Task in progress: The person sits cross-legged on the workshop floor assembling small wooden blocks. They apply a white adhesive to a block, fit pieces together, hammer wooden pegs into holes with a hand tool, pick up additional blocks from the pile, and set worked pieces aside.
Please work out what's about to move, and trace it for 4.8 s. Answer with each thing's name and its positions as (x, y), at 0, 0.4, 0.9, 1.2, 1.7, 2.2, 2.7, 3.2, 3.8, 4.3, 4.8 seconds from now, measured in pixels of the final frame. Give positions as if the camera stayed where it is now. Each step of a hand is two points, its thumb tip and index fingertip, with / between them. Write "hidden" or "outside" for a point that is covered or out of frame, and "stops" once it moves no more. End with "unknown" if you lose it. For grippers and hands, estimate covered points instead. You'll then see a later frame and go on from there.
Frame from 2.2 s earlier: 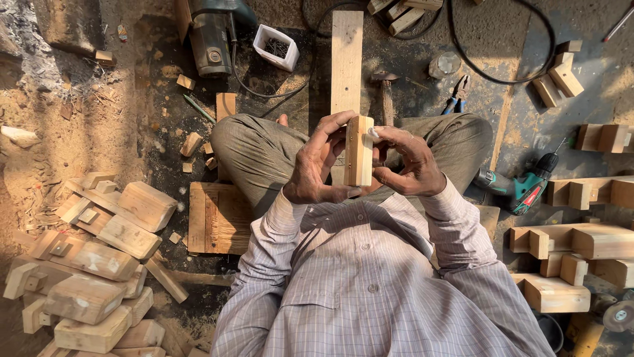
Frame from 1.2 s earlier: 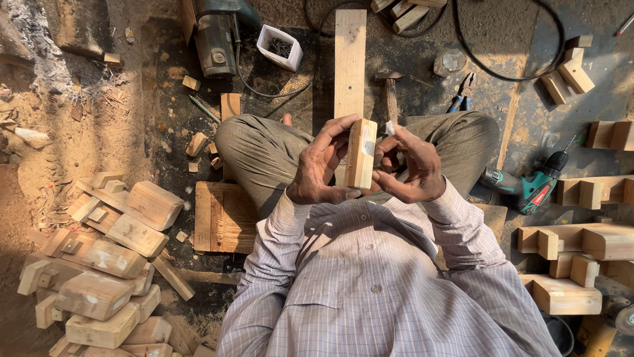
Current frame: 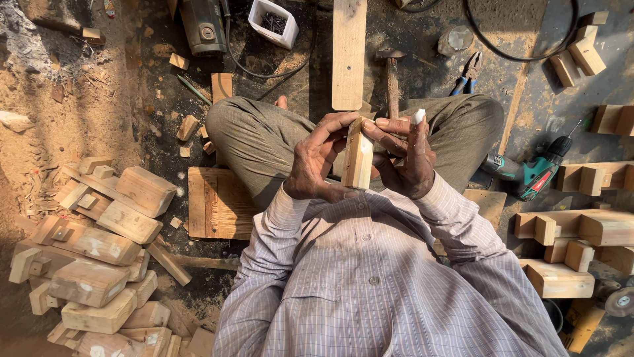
small wooden block: (358, 154) (357, 156) (357, 158) (340, 137) (340, 140) (341, 143) (342, 148) stops
left hand: (352, 200)/(358, 115) (351, 199)/(355, 120) (350, 198)/(354, 122) (327, 174)/(343, 99) (326, 176)/(343, 109) (328, 176)/(344, 113) (325, 183)/(348, 115) (323, 185)/(346, 118) stops
right hand: (369, 152)/(420, 111) (370, 151)/(417, 118) (365, 164)/(418, 113) (379, 174)/(441, 112) (352, 161)/(416, 121) (366, 145)/(391, 144) (356, 178)/(358, 130) (360, 160)/(367, 125) (348, 177)/(355, 130) (343, 192)/(346, 139) (337, 205)/(344, 147)

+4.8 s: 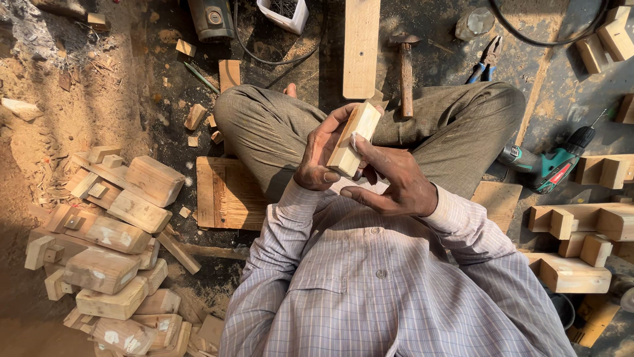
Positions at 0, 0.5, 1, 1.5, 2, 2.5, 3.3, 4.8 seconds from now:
small wooden block: (354, 140) (352, 137) (354, 137) (353, 136) (356, 118) (366, 96) (365, 86) (360, 89)
left hand: (331, 173)/(359, 104) (334, 172)/(354, 106) (334, 174)/(360, 105) (336, 171)/(354, 105) (370, 151)/(338, 99) (342, 104)/(339, 96) (347, 85)/(340, 79) (342, 90)/(340, 79)
right hand: (348, 197)/(357, 137) (370, 159)/(360, 147) (351, 187)/(354, 141) (370, 167)/(380, 139) (369, 154)/(408, 143) (390, 105)/(434, 67) (390, 91)/(416, 65) (385, 88)/(404, 65)

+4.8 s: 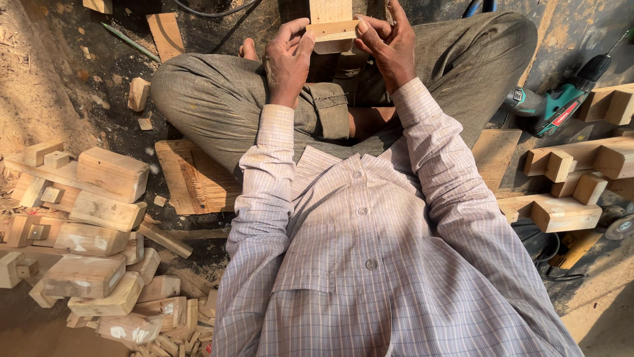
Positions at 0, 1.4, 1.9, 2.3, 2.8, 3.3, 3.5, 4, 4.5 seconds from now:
left hand: (312, 35)/(307, 19) (311, 31)/(307, 17) (312, 28)/(308, 15) (312, 28)/(309, 15) (298, 20)/(289, 15) (294, 22)/(282, 18) (301, 17)/(285, 9) outside outside
right hand: (363, 26)/outside (364, 23)/outside (362, 19)/outside (362, 17)/outside outside outside outside outside (378, 33)/outside

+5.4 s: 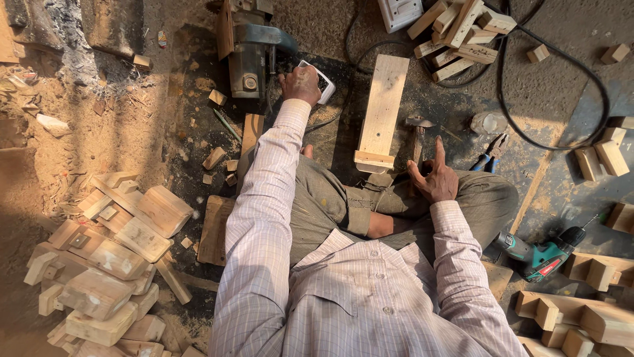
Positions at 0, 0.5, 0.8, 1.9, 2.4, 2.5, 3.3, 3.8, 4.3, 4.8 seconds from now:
hammer with wooden handle: (417, 147) (427, 146) (451, 171) (435, 170) (434, 169) (434, 169) (444, 170) (439, 167) (436, 169) (427, 173)
small metal nail: hidden (320, 122) (350, 133) hidden hidden hidden (381, 164) stops
left hand: (313, 84)/(314, 79) (320, 100)/(329, 90) (343, 138)/(351, 133) (371, 161)/(376, 156) (367, 161)/(377, 158) (365, 161)/(376, 158) (344, 164)/(355, 136) (367, 170)/(375, 145) (371, 167)/(378, 149) (372, 165)/(379, 149)
right hand: (407, 161)/(442, 133) (422, 157)/(464, 130) (425, 182)/(446, 164) (418, 180)/(435, 156) (417, 180)/(435, 156) (417, 181)/(435, 157) (434, 187)/(441, 166) (437, 185)/(432, 168) (434, 186)/(431, 169) (422, 191)/(434, 167)

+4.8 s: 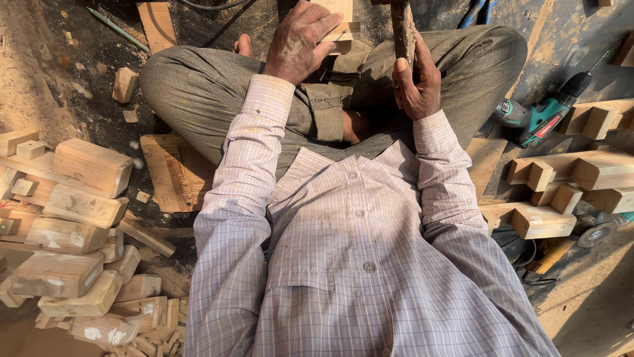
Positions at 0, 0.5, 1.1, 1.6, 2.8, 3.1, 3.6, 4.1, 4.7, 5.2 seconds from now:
small wooden block: (340, 32) (343, 32) (346, 31) (340, 31) (337, 30) (337, 28) (336, 24) (325, 28) (333, 34) (332, 33)
hammer with wooden handle: (403, 34) (389, 46) (411, 56) (375, 54) (378, 50) (372, 53) (374, 44) (425, 27) (417, 31) (413, 33)
long wooden plank: (337, 7) (337, 7) (337, 7) (337, 7) (337, 7) (337, 7) (337, 7) outside (332, 4) outside
left hand: (333, 45)/(337, 17) (332, 41)/(339, 16) (333, 41)/(341, 16) (334, 40)/(342, 16) (333, 41)/(342, 18) (331, 34)/(341, 9) (327, 30)/(344, 14) (302, 38)/(311, 3) (299, 43)/(313, 19) (298, 39)/(312, 19)
right hand: (400, 63)/(411, 27) (387, 78)/(410, 37) (399, 87)/(428, 48) (388, 83)/(410, 46) (383, 87)/(402, 49) (383, 82)/(398, 44) (384, 80)/(400, 41) (416, 61)/(433, 31) (408, 60)/(428, 29) (405, 61)/(425, 29)

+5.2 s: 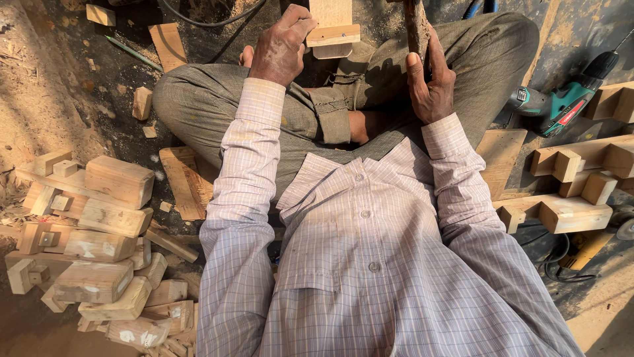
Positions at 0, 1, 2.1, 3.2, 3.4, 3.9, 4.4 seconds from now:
hammer with wooden handle: (417, 28) (420, 22) (417, 18) (413, 18) (412, 19) (417, 15) (423, 13)
small metal nail: hidden hidden hidden hidden hidden outside (305, 101)
left hand: (302, 44)/(314, 24) outside outside outside outside outside (311, 107)/(297, 84)

